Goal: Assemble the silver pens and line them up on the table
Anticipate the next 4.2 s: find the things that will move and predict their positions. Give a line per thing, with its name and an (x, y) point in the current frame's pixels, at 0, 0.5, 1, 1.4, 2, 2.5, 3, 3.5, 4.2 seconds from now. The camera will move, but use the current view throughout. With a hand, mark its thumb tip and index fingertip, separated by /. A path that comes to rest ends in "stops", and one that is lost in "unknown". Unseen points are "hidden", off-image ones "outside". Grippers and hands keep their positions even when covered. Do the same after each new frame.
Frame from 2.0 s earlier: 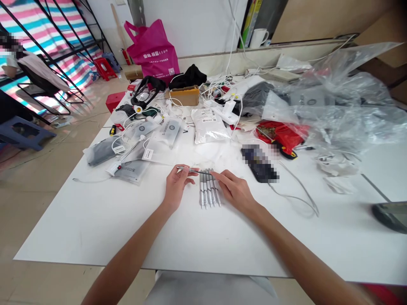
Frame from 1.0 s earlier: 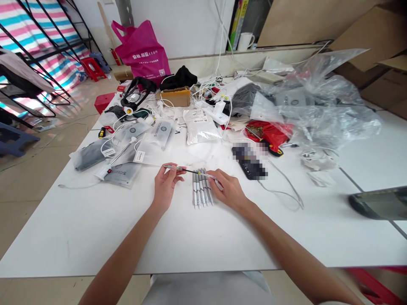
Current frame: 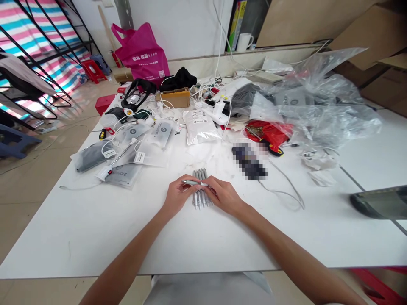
silver pen: (198, 184) (196, 183) (196, 183) (197, 184) (195, 185) (196, 183) (196, 184) (191, 184) (177, 181)
left hand: (200, 186)/(200, 182) (199, 185)/(198, 182) (200, 186)/(199, 183) (198, 185)/(197, 182) (195, 183)/(196, 182) (192, 180)/(195, 178) (190, 177)/(196, 180) (191, 180)/(198, 185) (183, 171)/(180, 164)
right hand: (204, 188)/(202, 186) (204, 187)/(201, 185) (205, 188)/(202, 187) (204, 188)/(202, 187) (198, 194)/(199, 194) (202, 189)/(202, 187) (199, 198)/(195, 189) (197, 205)/(188, 204) (195, 207)/(192, 191)

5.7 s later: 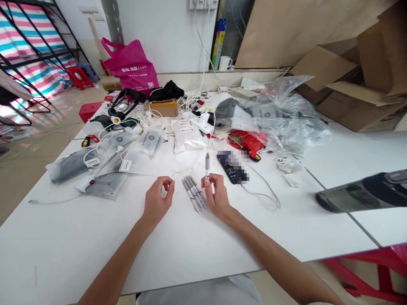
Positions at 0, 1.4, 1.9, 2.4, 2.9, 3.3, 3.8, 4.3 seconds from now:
silver pen: (207, 172) (179, 193) (178, 187) (181, 190) (185, 187) (183, 186) (188, 183) (189, 184)
left hand: (173, 184)/(172, 184) (166, 179)/(171, 184) (168, 180)/(172, 176) (174, 183)/(175, 177) (180, 188)/(180, 179) (170, 178)/(170, 177) (157, 172)/(157, 169) (160, 173)/(159, 170)
right hand: (205, 182)/(206, 181) (186, 194)/(187, 209) (189, 190)/(184, 202) (186, 196)/(188, 201) (190, 192)/(185, 193) (189, 192)/(187, 191) (194, 187)/(193, 188) (193, 188)/(192, 189)

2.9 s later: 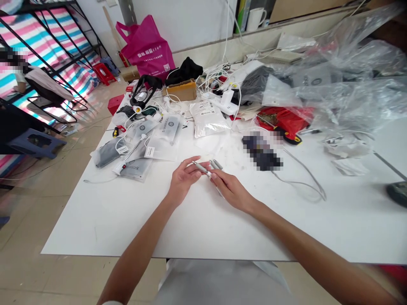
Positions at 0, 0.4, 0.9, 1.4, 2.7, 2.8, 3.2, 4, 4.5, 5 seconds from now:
left hand: (202, 173)/(201, 164) (191, 163)/(191, 161) (177, 157)/(177, 155) (180, 158)/(180, 156) (191, 164)/(191, 163) (194, 166)/(195, 164) (200, 170)/(201, 165) (205, 174)/(204, 174) (205, 175)/(206, 175) (202, 173)/(203, 173)
right hand: (212, 177)/(207, 178) (211, 177)/(208, 176) (216, 172)/(214, 173) (215, 173)/(214, 175) (211, 177)/(210, 180) (210, 178)/(208, 180) (206, 178)/(210, 180) (210, 178)/(209, 182) stops

